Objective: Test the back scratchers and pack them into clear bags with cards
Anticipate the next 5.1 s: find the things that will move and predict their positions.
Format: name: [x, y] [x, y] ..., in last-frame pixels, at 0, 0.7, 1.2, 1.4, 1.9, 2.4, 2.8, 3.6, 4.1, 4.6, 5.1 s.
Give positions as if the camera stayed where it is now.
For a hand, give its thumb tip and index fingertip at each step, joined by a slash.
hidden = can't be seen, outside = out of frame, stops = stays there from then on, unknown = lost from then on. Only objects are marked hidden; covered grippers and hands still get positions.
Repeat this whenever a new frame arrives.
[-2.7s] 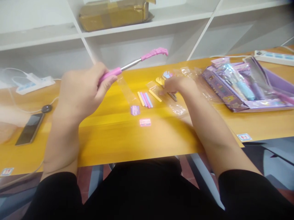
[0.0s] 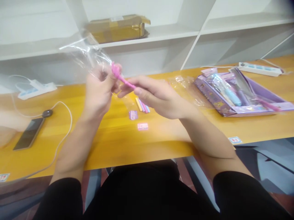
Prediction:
pink back scratcher with metal shaft: [134, 88] [138, 93] [142, 80] [139, 82] [133, 85] [133, 87] [133, 84] [124, 78] [125, 76] [129, 76] [128, 82]
clear plastic bag: [90, 56] [95, 65] [88, 65] [87, 65] [87, 66] [95, 66] [97, 69] [71, 61] [75, 61] [74, 59] [69, 53]
left hand: [123, 63]/[112, 78] [114, 56]/[113, 79] [98, 51]/[101, 69] [102, 51]/[102, 69] [98, 47]/[104, 71] [118, 54]/[117, 77] [127, 63]/[121, 76] [76, 40]/[99, 61] [79, 39]/[104, 53] [81, 47]/[92, 50] [80, 49]/[88, 46]
right hand: [132, 90]/[118, 92] [135, 92]/[130, 107] [142, 83]/[125, 70] unknown

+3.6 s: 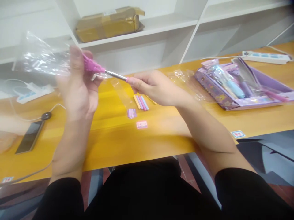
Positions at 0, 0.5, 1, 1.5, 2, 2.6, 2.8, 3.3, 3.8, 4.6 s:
pink back scratcher with metal shaft: [117, 76] [118, 74] [123, 73] [122, 80] [117, 77] [113, 78] [113, 77] [116, 78] [92, 69] [95, 76]
clear plastic bag: [57, 61] [61, 62] [61, 59] [55, 52] [60, 59] [70, 62] [73, 59] [87, 63] [66, 59] [86, 67]
left hand: [59, 38]/[89, 60] [60, 37]/[93, 50] [69, 46]/[80, 48] [68, 48]/[75, 44] [71, 48]/[86, 49] [75, 51]/[91, 49] [79, 50]/[98, 51] [104, 57]/[120, 65] [79, 49]/[93, 52] [84, 60]/[90, 59]
right hand: [124, 79]/[137, 93] [125, 77]/[136, 94] [128, 77]/[139, 91] [127, 81]/[138, 92] [121, 80]/[133, 94] [114, 81]/[128, 97] [114, 80]/[129, 97] [116, 83]/[128, 97] [132, 90]/[136, 93] [129, 106]/[128, 105]

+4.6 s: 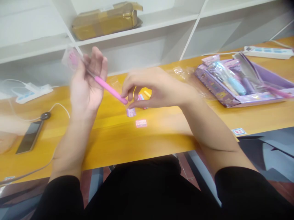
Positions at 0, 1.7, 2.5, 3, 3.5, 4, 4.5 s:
pink back scratcher with metal shaft: [92, 75] [98, 53] [109, 41] [118, 70] [115, 54] [110, 46] [99, 34]
clear plastic bag: [83, 66] [95, 50] [109, 43] [115, 66] [113, 52] [109, 47] [98, 38]
left hand: [81, 59]/[87, 57] [119, 66]/[125, 81] [125, 72]/[127, 86] [125, 69]/[119, 83] [130, 74]/[128, 76] [137, 83]/[129, 80] [133, 81]/[132, 76]
right hand: [127, 105]/[126, 104] [126, 87]/[128, 90] [125, 107]/[125, 92] [124, 87]/[126, 91] [122, 83]/[130, 85] [124, 80]/[129, 81] [124, 77]/[130, 69]

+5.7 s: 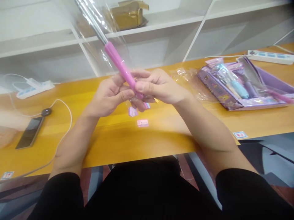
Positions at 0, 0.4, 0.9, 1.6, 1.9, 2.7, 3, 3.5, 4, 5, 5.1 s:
pink back scratcher with metal shaft: [97, 29] [94, 37] [94, 41] [101, 49] [104, 92] [116, 116] [116, 115] [116, 115] [117, 117] stops
clear plastic bag: [99, 34] [94, 38] [94, 41] [99, 44] [99, 85] [113, 106] [113, 105] [113, 104] [114, 107] stops
pink printed card: [143, 123] [143, 123] [143, 123] [143, 123] [143, 123] [143, 123] [143, 123] [143, 123] [143, 123] [140, 126] [136, 123]
left hand: [137, 94]/[148, 78] [138, 98]/[143, 85] [135, 103]/[142, 91] [132, 114]/[138, 99] [98, 64]/[102, 59] [113, 79]/[105, 73] [110, 72]/[105, 71] [105, 67]/[100, 54] [112, 73]/[113, 63] [111, 71]/[114, 67] [112, 74]/[115, 70]
right hand: [134, 86]/[138, 105] [134, 91]/[135, 106] [136, 96]/[135, 109] [133, 104]/[139, 113] [128, 120]/[131, 125] [132, 116]/[127, 112] [134, 114]/[133, 107] [136, 114]/[133, 108] [142, 108]/[139, 111] [143, 126]/[143, 123] [139, 123]/[140, 119]

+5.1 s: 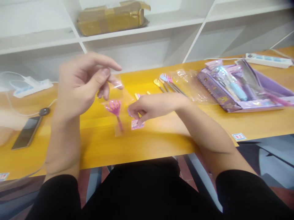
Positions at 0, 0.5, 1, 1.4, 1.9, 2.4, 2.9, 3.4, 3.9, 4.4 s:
pink back scratcher with metal shaft: [119, 119] [117, 126] [119, 126] [121, 124] [121, 125] [121, 124] [122, 124] [121, 123] [122, 123] [124, 121]
clear plastic bag: [116, 108] [115, 111] [117, 112] [120, 110] [120, 112] [120, 111] [121, 113] [121, 112] [123, 114] [124, 113]
pink printed card: [137, 124] [135, 73] [128, 79] [127, 77] [124, 89] [124, 93] [124, 94] [125, 98] [126, 102] [128, 99]
left hand: [114, 73]/[117, 69] [115, 80]/[125, 52] [117, 88]/[121, 63] [126, 91]/[115, 65] [121, 88]/[112, 65] [120, 87]/[112, 64] [119, 85]/[114, 63] [122, 91]/[116, 63] [130, 95]/[123, 64] [128, 85]/[118, 63]
right hand: [140, 123]/[140, 119] [135, 85]/[149, 71] [130, 92]/[140, 74] [132, 85]/[140, 77] [136, 89]/[136, 89] [139, 87]/[130, 97] [140, 85]/[131, 95] [138, 90]/[124, 99] [136, 93]/[127, 102] [134, 89]/[131, 99]

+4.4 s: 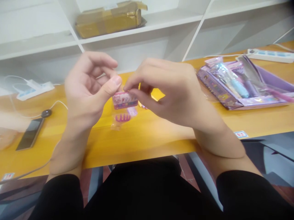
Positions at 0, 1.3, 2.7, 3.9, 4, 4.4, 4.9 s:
pink printed card: [125, 100] [118, 98] [122, 95] stops
left hand: [124, 86]/[114, 65] [113, 69]/[106, 62] [130, 98]/[118, 79] [124, 114]/[122, 92] [123, 112]/[123, 90] [122, 112]/[124, 87] [117, 114]/[117, 84]
right hand: [130, 89]/[127, 99] [125, 98]/[111, 87] [115, 108]/[118, 88] [118, 101]/[132, 103] [119, 101]/[131, 104] [115, 105]/[128, 104] [120, 100]/[127, 103]

